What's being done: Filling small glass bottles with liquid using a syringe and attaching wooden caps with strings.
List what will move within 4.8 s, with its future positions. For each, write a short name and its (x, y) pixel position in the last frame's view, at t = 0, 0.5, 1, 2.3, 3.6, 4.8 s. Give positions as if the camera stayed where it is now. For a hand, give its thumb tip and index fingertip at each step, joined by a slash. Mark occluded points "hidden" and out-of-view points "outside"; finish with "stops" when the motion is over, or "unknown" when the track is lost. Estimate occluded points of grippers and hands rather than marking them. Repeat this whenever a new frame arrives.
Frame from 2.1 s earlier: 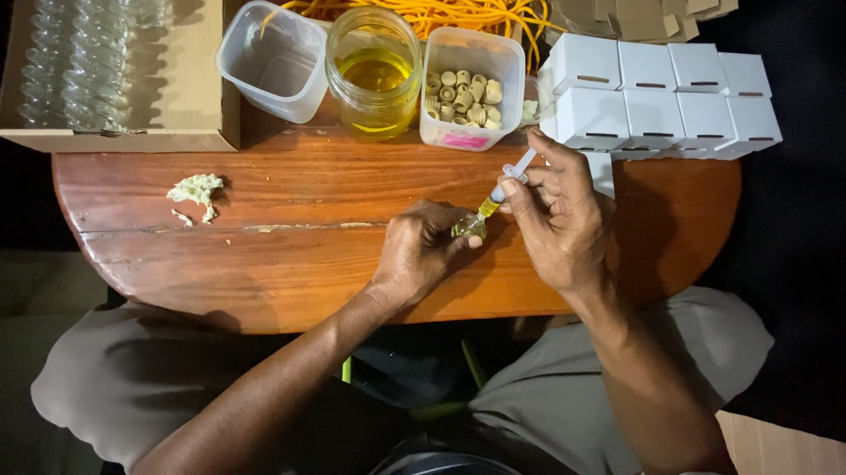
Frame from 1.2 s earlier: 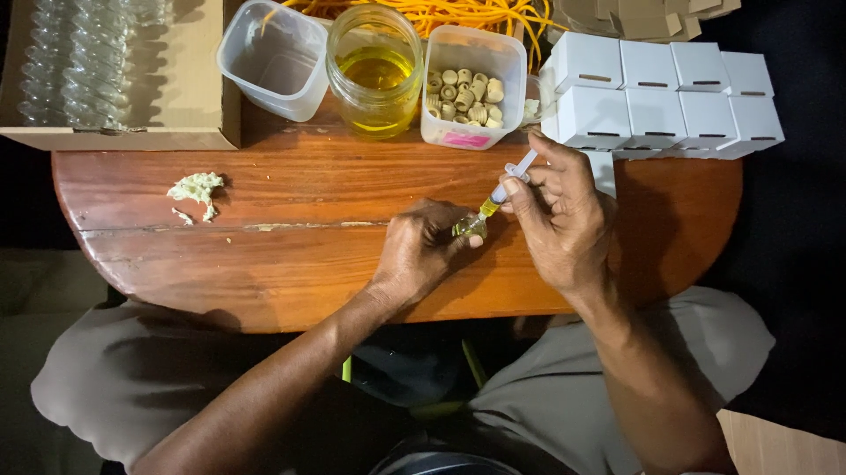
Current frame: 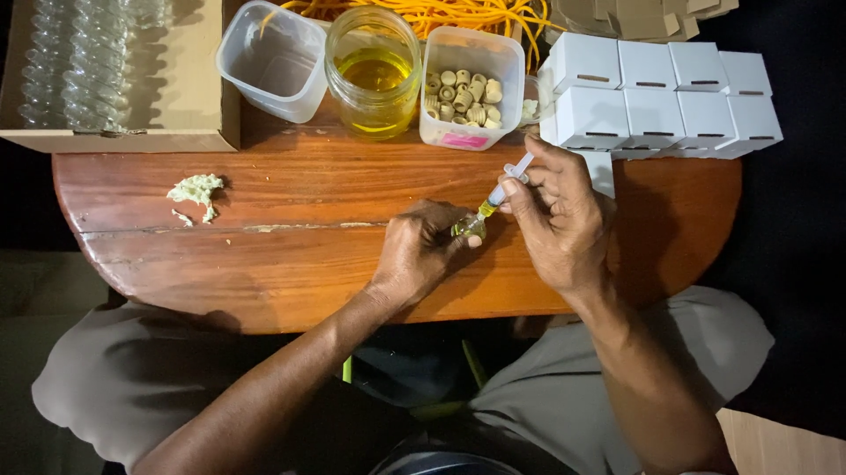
plastic syringe: (505, 187) (503, 188) (504, 190) (504, 193) (498, 196) (565, 201)
small glass bottle: (468, 228) (468, 227) (467, 228) (467, 228) (466, 229) (449, 199)
left hand: (483, 242)/(477, 218) (483, 245)/(478, 218) (477, 240)/(474, 216) (472, 238)/(474, 210) (474, 239)/(473, 215) (640, 473)/(634, 460)
right hand: (514, 183)/(534, 139) (516, 183)/(531, 140) (512, 186)/(525, 145) (511, 185)/(515, 156) (501, 185)/(504, 161) (592, 182)/(590, 150)

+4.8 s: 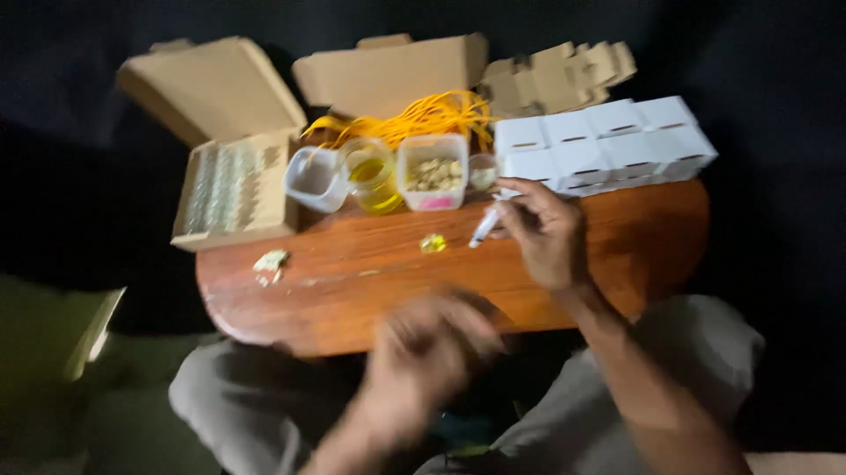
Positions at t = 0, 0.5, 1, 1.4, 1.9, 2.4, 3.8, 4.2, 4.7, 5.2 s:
plastic syringe: (488, 222) (486, 225) (483, 223) (381, 147) (356, 138) hidden (367, 133) (368, 135) stops
right hand: (499, 205)/(498, 186) (496, 209)/(493, 187) (497, 210)/(496, 188) (376, 148)/(371, 129) (355, 146)/(349, 133) (379, 151)/(381, 157) (366, 124)/(365, 128) (371, 141)/(373, 151) (374, 142)/(381, 149) (375, 119)/(378, 126)

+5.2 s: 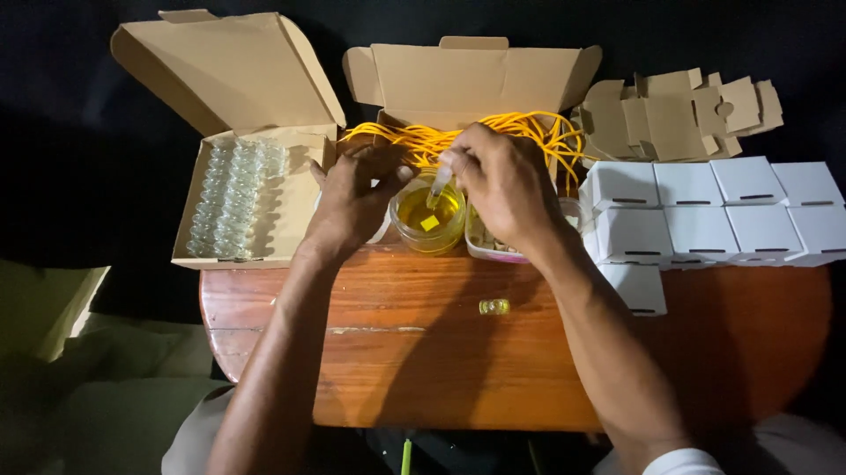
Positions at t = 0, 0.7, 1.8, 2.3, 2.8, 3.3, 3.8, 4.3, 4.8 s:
plastic syringe: (442, 179) (452, 167) (443, 160) (452, 162) (516, 227) (551, 303) (559, 301) (549, 305) (543, 306)
small glass bottle: (493, 306) (493, 306) (493, 306) (493, 306) (493, 306) (493, 306) (508, 335) (512, 348) (513, 347)
left hand: (431, 188)/(427, 193) (434, 206)/(432, 193) (434, 202)/(433, 191) unknown
right hand: (451, 155)/(451, 164) (462, 133)/(465, 150) (439, 162)/(439, 130) (457, 145)/(462, 115) (519, 204)/(511, 171) (553, 297)/(551, 253) (564, 288)/(568, 246) (551, 301)/(565, 255) (541, 304)/(556, 261)

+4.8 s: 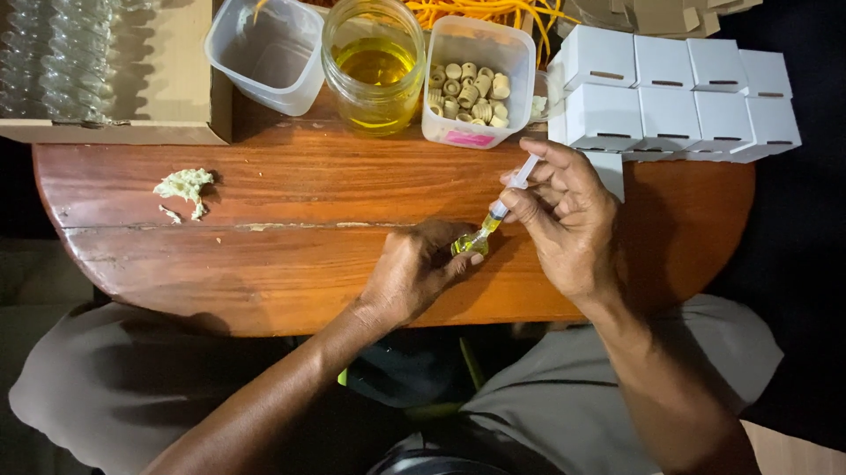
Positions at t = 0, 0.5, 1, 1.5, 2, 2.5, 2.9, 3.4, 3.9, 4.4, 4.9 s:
plastic syringe: (510, 194) (504, 198) (503, 201) (502, 202) (502, 203) (497, 209) (497, 206) (491, 166) (371, 116) (284, 80) (284, 80)
small glass bottle: (471, 244) (468, 244) (468, 244) (467, 244) (468, 243) (467, 244) (465, 239) (445, 209) stops
left hand: (486, 253)/(482, 236) (481, 249)/(477, 229) (479, 249)/(476, 234) (479, 251)/(477, 232) (478, 248)/(477, 233) (480, 250)/(478, 232) (475, 244)/(473, 221) (452, 220)/(455, 196) (457, 229)/(442, 207) (449, 221)/(452, 200) (454, 218)/(453, 197)
right hand: (509, 192)/(529, 141) (504, 202)/(524, 147) (504, 201)/(525, 150) (507, 203)/(524, 154) (508, 203)/(523, 156) (505, 204)/(515, 163) (503, 206)/(517, 165) (505, 168)/(526, 129) (241, 21)/outside (289, 15)/outside (549, 105)/(542, 111)

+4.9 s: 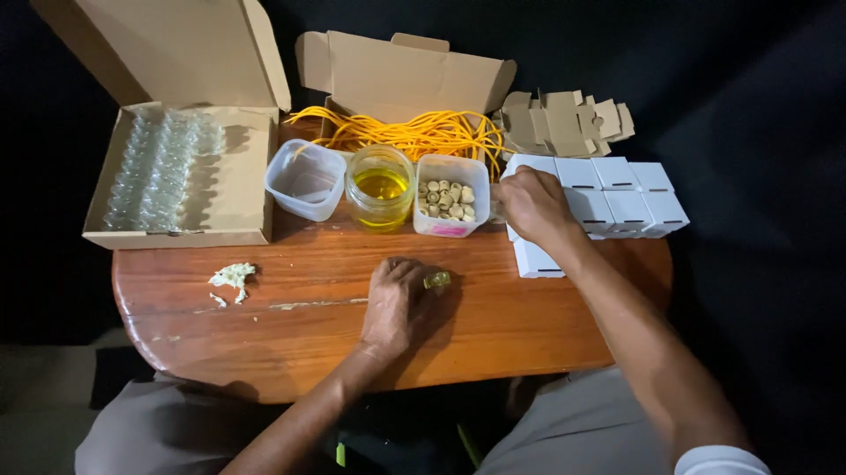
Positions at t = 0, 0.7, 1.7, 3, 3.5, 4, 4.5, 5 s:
small glass bottle: (436, 281) (446, 284) (457, 306) (457, 307) (456, 307) (444, 284) (446, 275) (437, 279)
small white plastic stopper: hidden hidden (468, 298) (461, 297) (454, 290) (447, 282) (448, 275) (440, 281)
left hand: (445, 290)/(443, 274) (449, 293)/(447, 276) (464, 313)/(458, 311) (460, 314)/(452, 312) (460, 313)/(455, 304) (450, 293)/(447, 273) (452, 277)/(449, 258) (443, 297)/(437, 257)
right hand: (507, 204)/(503, 209) (508, 191)/(502, 199) (474, 300)/(466, 295) (451, 325)/(460, 294) (449, 318)/(457, 292) (451, 288)/(447, 273) (455, 279)/(448, 264) (454, 279)/(448, 265)

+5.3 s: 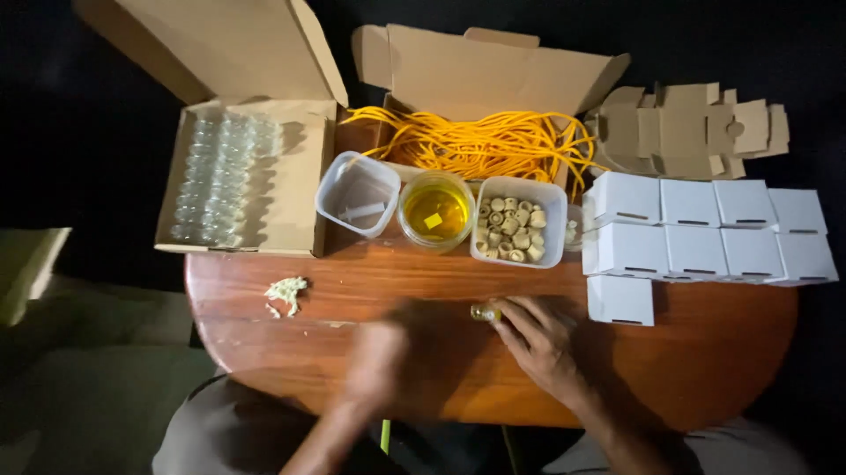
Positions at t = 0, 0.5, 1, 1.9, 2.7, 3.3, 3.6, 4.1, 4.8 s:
small glass bottle: (486, 313) (491, 311) (488, 319) (491, 313) (491, 313) (491, 313) (491, 313) (491, 313) (449, 282)
crumpled tissue wad: (286, 290) (294, 280) (483, 318) (303, 281) stops
flat cardboard box blank: (687, 128) (687, 128) (687, 128) (687, 128) (687, 117) (757, 161) (794, 143) (710, 131) (710, 131)
left hand: (436, 360)/(434, 357) (304, 298)/(302, 302) (469, 335)/(486, 306) (357, 325)/(345, 292) (393, 298)/(397, 284) (394, 298)/(398, 290) (395, 304)/(397, 296) (484, 353)/(463, 294) (443, 304)/(437, 269)
right hand: (498, 320)/(494, 301) (494, 318)/(492, 302) (501, 330)/(496, 310) (548, 308)/(549, 281) (659, 109)/(682, 115) outside/(832, 232) outside (627, 136)/(602, 120) (546, 203)/(536, 230)

